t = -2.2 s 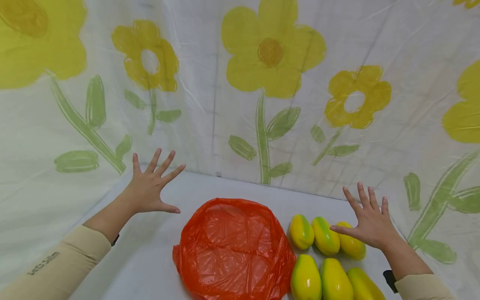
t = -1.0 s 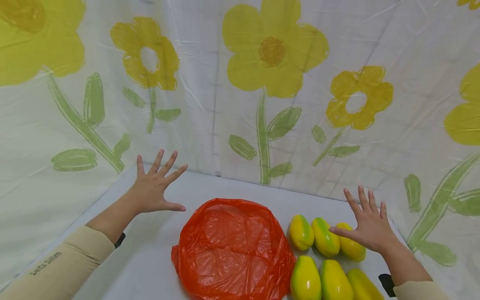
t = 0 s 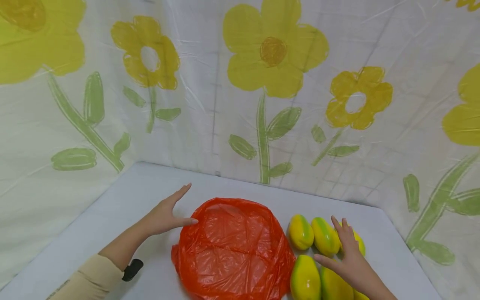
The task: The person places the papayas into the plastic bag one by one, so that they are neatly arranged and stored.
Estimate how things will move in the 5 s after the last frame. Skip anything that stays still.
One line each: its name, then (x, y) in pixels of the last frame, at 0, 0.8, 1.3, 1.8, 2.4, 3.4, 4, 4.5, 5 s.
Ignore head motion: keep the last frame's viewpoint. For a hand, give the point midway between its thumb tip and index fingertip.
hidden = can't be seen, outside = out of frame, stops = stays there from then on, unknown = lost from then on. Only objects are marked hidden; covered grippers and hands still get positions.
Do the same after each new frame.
yellow-green papaya: (305, 278) (305, 278) (305, 278) (300, 276) (299, 276) (297, 253) (282, 234) (258, 209) (227, 204)
left hand: (190, 203) (192, 222) (190, 225) (191, 227) stops
right hand: (322, 234) (301, 259) (294, 261) (286, 268) (287, 273) (290, 242) (278, 223) (254, 198) (224, 193)

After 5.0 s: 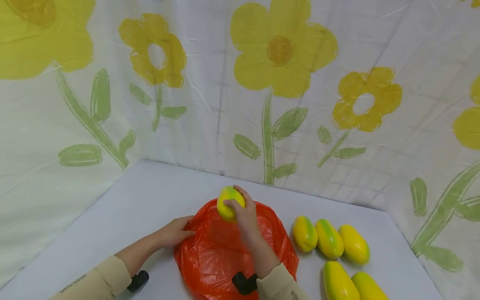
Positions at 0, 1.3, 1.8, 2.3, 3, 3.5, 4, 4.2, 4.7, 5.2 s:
yellow-green papaya: (230, 203) (211, 215) (211, 219) (210, 219) (216, 223) (224, 225) stops
right hand: (228, 193) (206, 206) (205, 210) (204, 212) (213, 206) (229, 200) (260, 196) (269, 198) (293, 203) (301, 210)

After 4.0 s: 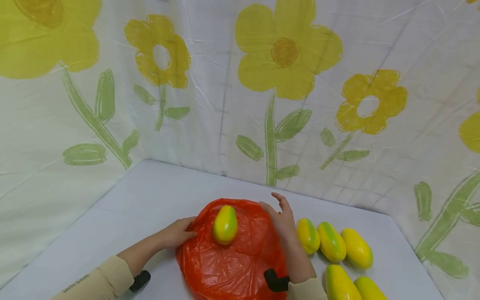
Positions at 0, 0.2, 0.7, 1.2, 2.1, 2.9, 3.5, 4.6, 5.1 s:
yellow-green papaya: (307, 236) (307, 236) (307, 236) (307, 236) (299, 231) (300, 230) (299, 218) (257, 215) (243, 217)
right hand: (263, 198) (272, 200) (296, 205) (303, 212) (294, 224) (294, 222) (296, 210) (253, 208) (238, 211)

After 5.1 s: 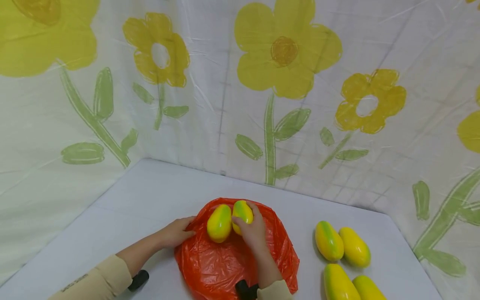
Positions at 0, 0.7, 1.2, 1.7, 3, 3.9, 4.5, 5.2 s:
right hand: (237, 210) (229, 211) (230, 212) (232, 212) (257, 211) (305, 234) (330, 252) (331, 266)

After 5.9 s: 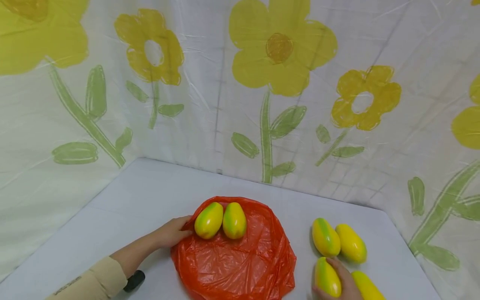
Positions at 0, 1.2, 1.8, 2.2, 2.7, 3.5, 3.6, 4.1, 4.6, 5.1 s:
yellow-green papaya: (328, 278) (330, 275) (322, 259) (310, 245) (295, 227) (264, 206) (263, 205) (258, 208) (256, 213) (255, 219)
right hand: (314, 273) (318, 271) (313, 250) (302, 235) (286, 218) (258, 199) (256, 197) (251, 201) (248, 206) (247, 209)

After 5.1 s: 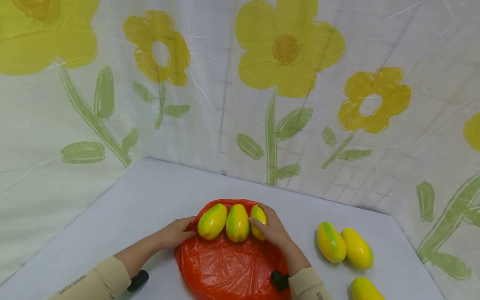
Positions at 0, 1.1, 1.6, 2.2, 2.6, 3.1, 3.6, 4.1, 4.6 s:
yellow-green papaya: (331, 242) (331, 242) (331, 242) (331, 242) (331, 242) (327, 240) (319, 238) stops
right hand: (251, 211) (269, 205) (301, 205) (329, 216) (327, 222) (318, 227) (313, 225) stops

